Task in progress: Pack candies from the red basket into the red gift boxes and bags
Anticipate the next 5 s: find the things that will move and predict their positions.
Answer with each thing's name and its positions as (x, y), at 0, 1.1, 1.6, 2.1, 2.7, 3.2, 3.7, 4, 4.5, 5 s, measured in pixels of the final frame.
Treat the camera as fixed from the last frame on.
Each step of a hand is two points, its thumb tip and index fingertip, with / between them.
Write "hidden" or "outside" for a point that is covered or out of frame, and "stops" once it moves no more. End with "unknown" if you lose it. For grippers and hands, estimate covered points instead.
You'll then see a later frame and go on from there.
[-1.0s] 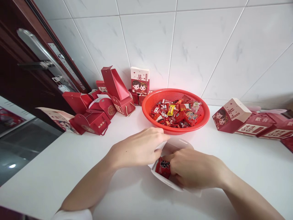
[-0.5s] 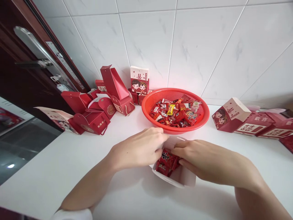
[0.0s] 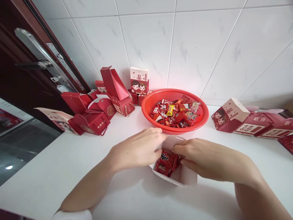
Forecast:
small red gift box with cream label: (175, 165) (176, 167) (176, 162) (175, 165) (174, 168) (174, 162) (175, 161) (175, 161) (176, 160) (182, 163)
left hand: (155, 148)/(159, 151) (160, 150)/(160, 156) (159, 148)/(155, 155) unknown
right hand: (186, 159)/(180, 167) (190, 167)/(190, 172) (189, 152)/(181, 149) (186, 156)/(183, 149) (184, 168)/(182, 150) (184, 158)/(191, 137) (196, 155)/(196, 139) (200, 158)/(199, 145) (205, 155)/(204, 153) (185, 162)/(189, 140)

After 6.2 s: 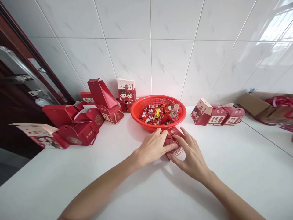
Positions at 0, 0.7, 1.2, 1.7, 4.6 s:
small red gift box with cream label: (174, 144) (236, 129) (246, 126) (254, 124) hidden
cream and red gift bag with wedding couple: (39, 136) (39, 136) (39, 136) (39, 136) (111, 147)
left hand: (177, 143)/(168, 139) (176, 142)/(172, 135) (174, 142)/(170, 137) (173, 144)/(171, 139) (113, 116)/(112, 110)
right hand: (171, 151)/(172, 136) (234, 126)/(237, 121) unknown

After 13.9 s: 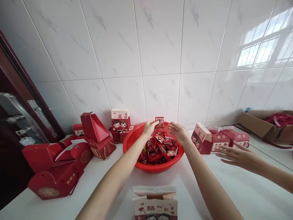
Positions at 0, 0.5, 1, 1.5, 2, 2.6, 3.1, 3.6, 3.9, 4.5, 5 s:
red candy packet with black character: (159, 122) (162, 124) (163, 124) (165, 125) (166, 125) (176, 125) (178, 125) (173, 125) (173, 125) (177, 124) (174, 126)
small red candy packet with white print: hidden hidden hidden hidden hidden hidden (169, 134) (165, 129) (164, 129) (167, 126) (165, 125)
left hand: (162, 121)/(159, 124) (163, 122)/(162, 124) (164, 123)/(163, 123) (166, 124)/(165, 124) (167, 125)/(166, 124) (171, 141)/(171, 138) (170, 131)/(167, 134) (168, 127)/(167, 128) (167, 124)/(164, 127) (167, 125)/(165, 126) (165, 125)/(162, 125)
right hand: (171, 122)/(171, 123) (166, 127)/(169, 131) (165, 128)/(169, 130) (166, 126)/(173, 133) (171, 119)/(178, 132) (178, 120)/(179, 126) (174, 127)/(178, 124) (167, 128)/(171, 125) (167, 127)/(171, 124) (170, 124)/(174, 125) (166, 129)/(171, 125)

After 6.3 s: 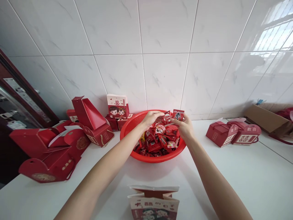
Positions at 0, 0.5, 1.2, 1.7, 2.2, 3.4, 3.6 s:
round candy with red and white lid: (160, 129) (160, 130) (160, 130) (160, 130) (151, 119) stops
left hand: (167, 115)/(165, 117) (160, 124)/(161, 126) (160, 135)/(157, 128) (158, 130)/(156, 131) (147, 119)/(148, 120) (163, 130)/(165, 126) (162, 131)/(163, 126)

